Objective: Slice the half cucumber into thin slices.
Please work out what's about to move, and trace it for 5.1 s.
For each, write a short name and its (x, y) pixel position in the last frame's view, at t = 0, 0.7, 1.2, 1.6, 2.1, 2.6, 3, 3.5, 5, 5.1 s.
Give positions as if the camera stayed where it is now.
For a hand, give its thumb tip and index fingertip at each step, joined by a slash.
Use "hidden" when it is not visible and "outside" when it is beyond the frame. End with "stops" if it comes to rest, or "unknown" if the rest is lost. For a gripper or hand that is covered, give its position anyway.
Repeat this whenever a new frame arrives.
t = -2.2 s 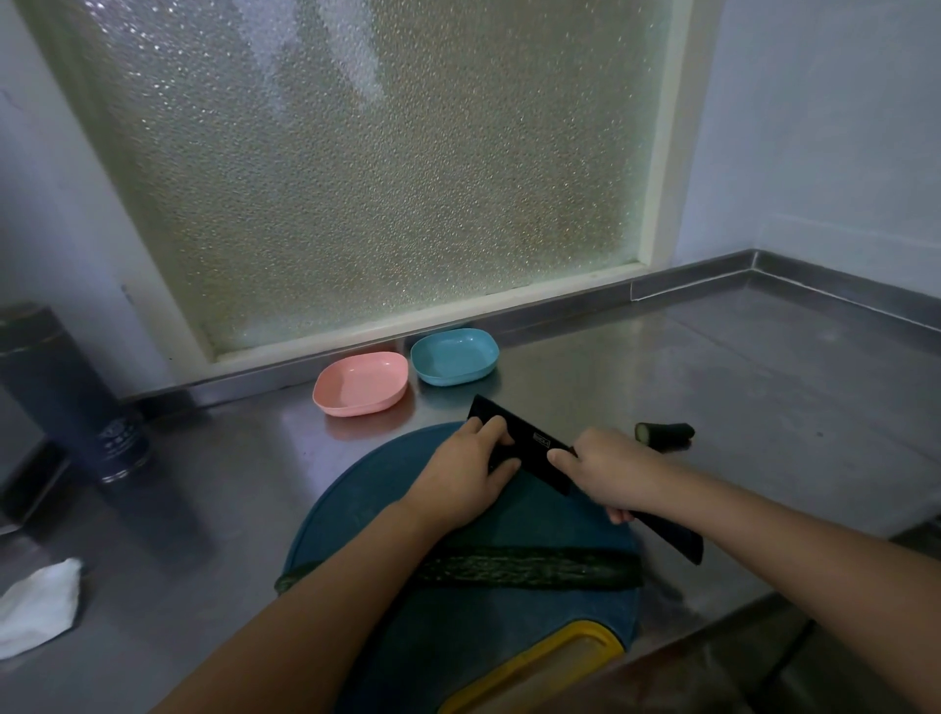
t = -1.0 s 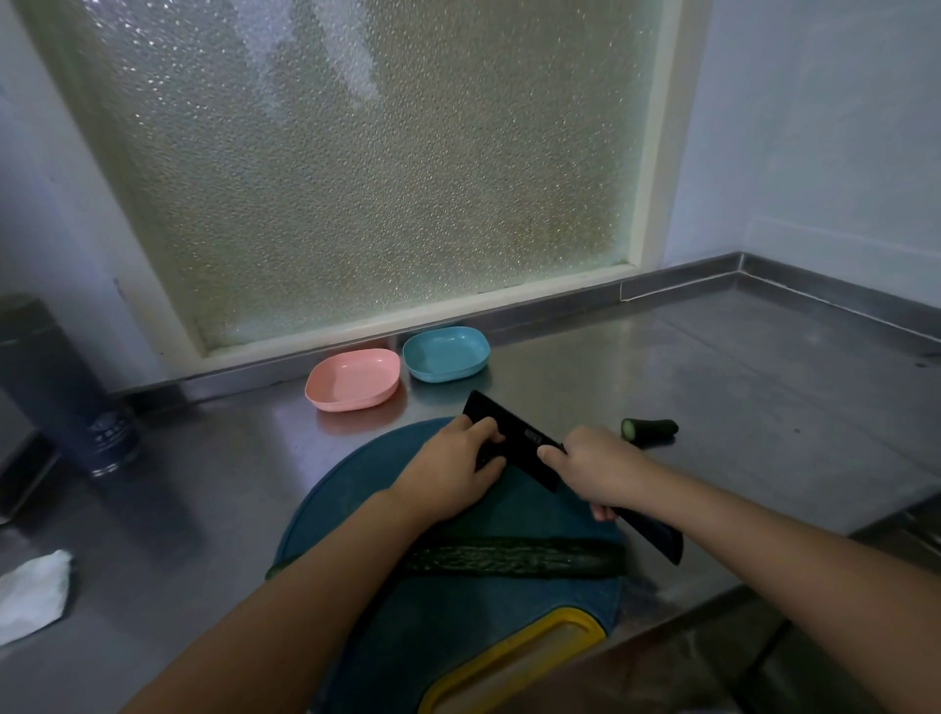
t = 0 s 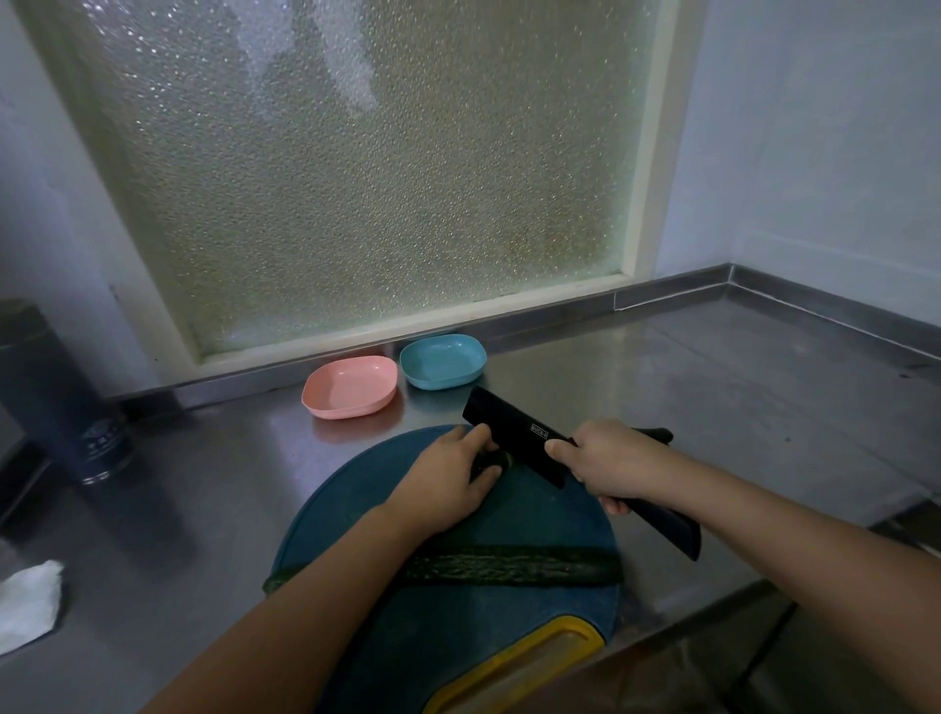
black kitchen knife: (548, 452) (545, 469) (550, 459) (545, 457) (540, 470) (541, 460) (539, 450) (534, 455) stops
right hand: (547, 440)/(578, 475) (539, 458)/(567, 495) (547, 447)/(580, 485) (543, 445)/(576, 481) (534, 460)/(561, 493) (539, 450)/(569, 487) (538, 439)/(569, 471) (531, 446)/(558, 477) stops

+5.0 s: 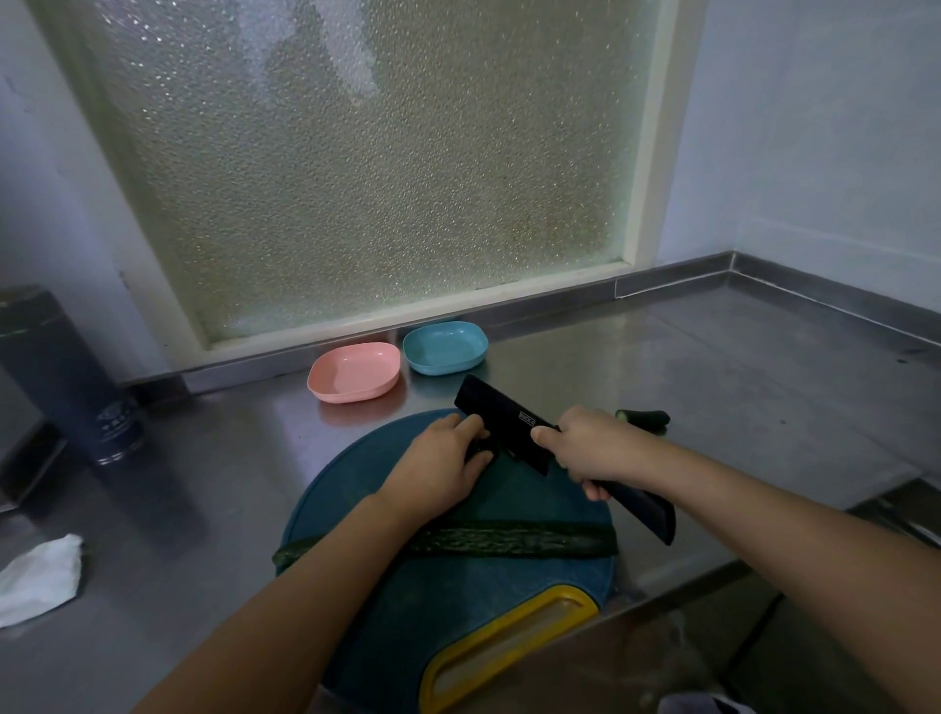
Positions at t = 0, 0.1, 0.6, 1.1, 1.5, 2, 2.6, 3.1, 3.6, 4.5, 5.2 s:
black kitchen knife: (535, 440) (530, 438) (542, 455) (533, 441) (520, 451) (534, 442) (515, 449) (528, 443) (525, 441) (528, 446) (509, 455)
right hand: (533, 429)/(559, 464) (529, 427)/(553, 462) (538, 441)/(567, 484) (532, 431)/(561, 467) (515, 441)/(541, 474) (533, 431)/(561, 469) (512, 438)/(537, 475) (528, 433)/(557, 477) (521, 429)/(552, 469) (527, 434)/(553, 478) (507, 447)/(528, 478)

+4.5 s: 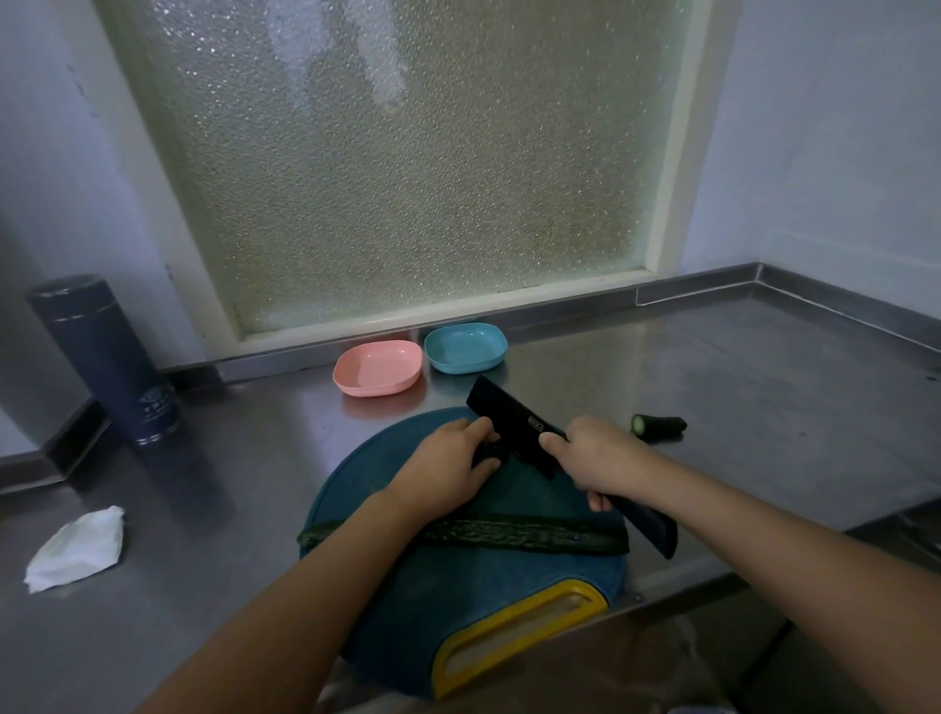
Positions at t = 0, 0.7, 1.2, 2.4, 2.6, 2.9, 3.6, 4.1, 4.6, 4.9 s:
black kitchen knife: (544, 445) (525, 453) (537, 440) (536, 445) (531, 444) (519, 451) (535, 441) (526, 441) (534, 451) (530, 443)
right hand: (543, 433)/(568, 477) (524, 445)/(543, 476) (538, 431)/(560, 468) (536, 434)/(559, 472) (531, 433)/(551, 470) (519, 445)/(538, 479) (533, 431)/(559, 465) (525, 433)/(544, 462) (533, 444)/(557, 480) (530, 433)/(556, 469)

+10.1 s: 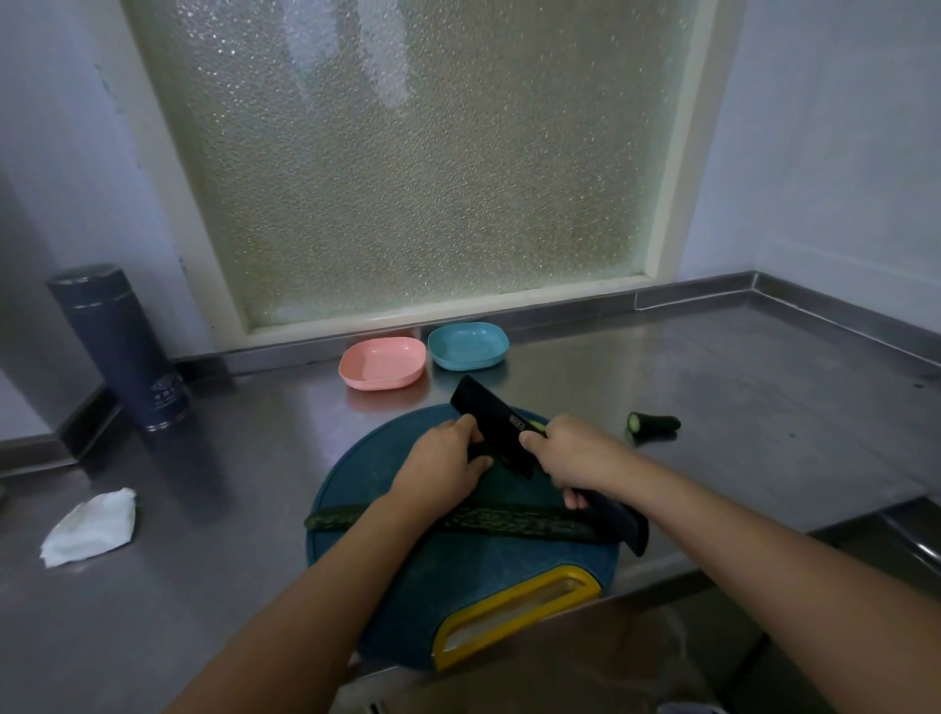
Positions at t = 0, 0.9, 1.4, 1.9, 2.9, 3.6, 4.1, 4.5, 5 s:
black kitchen knife: (523, 442) (507, 446) (509, 446) (517, 442) (513, 455) (515, 448) (503, 453) (513, 451) (503, 447)
right hand: (520, 432)/(545, 467) (504, 441)/(528, 470) (510, 437)/(531, 476) (515, 433)/(536, 462) (509, 446)/(536, 482) (515, 438)/(536, 470) (498, 443)/(527, 485) (514, 437)/(538, 481) (503, 438)/(523, 464)

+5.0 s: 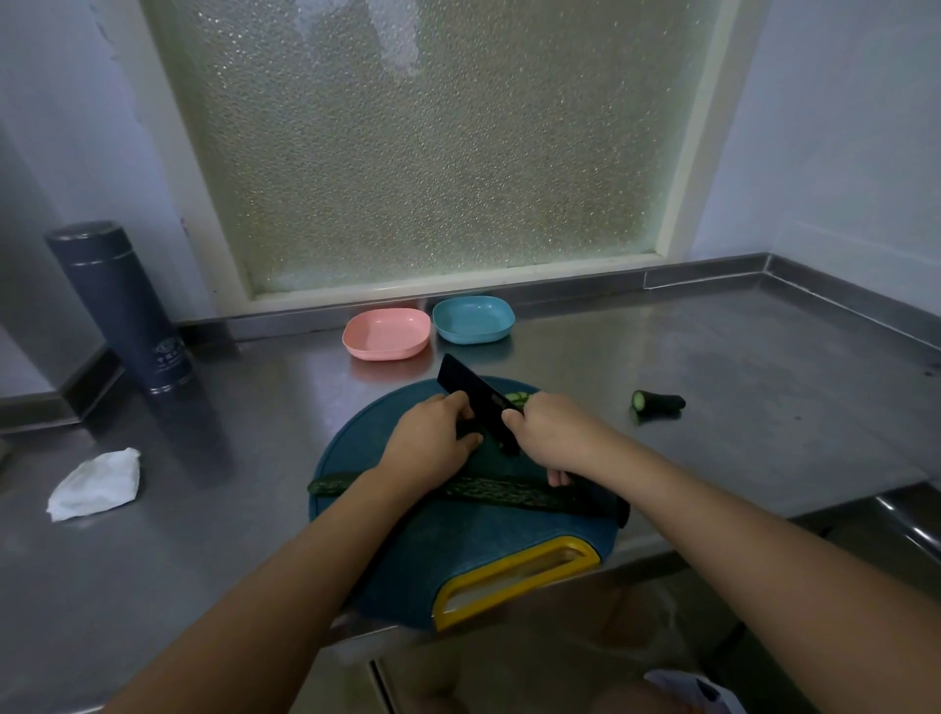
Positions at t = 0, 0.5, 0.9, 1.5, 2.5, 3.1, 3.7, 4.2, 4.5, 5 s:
half cucumber: (466, 428) (466, 427) (465, 428) (465, 429) (464, 430) (412, 497) (404, 503) stops
right hand: (507, 410)/(526, 437) (509, 420)/(538, 460) (513, 410)/(535, 444) (495, 412)/(523, 451) (507, 412)/(530, 452) (507, 418)/(536, 459) (503, 407)/(530, 446) (501, 419)/(532, 460) (508, 413)/(535, 453) (503, 410)/(532, 448)

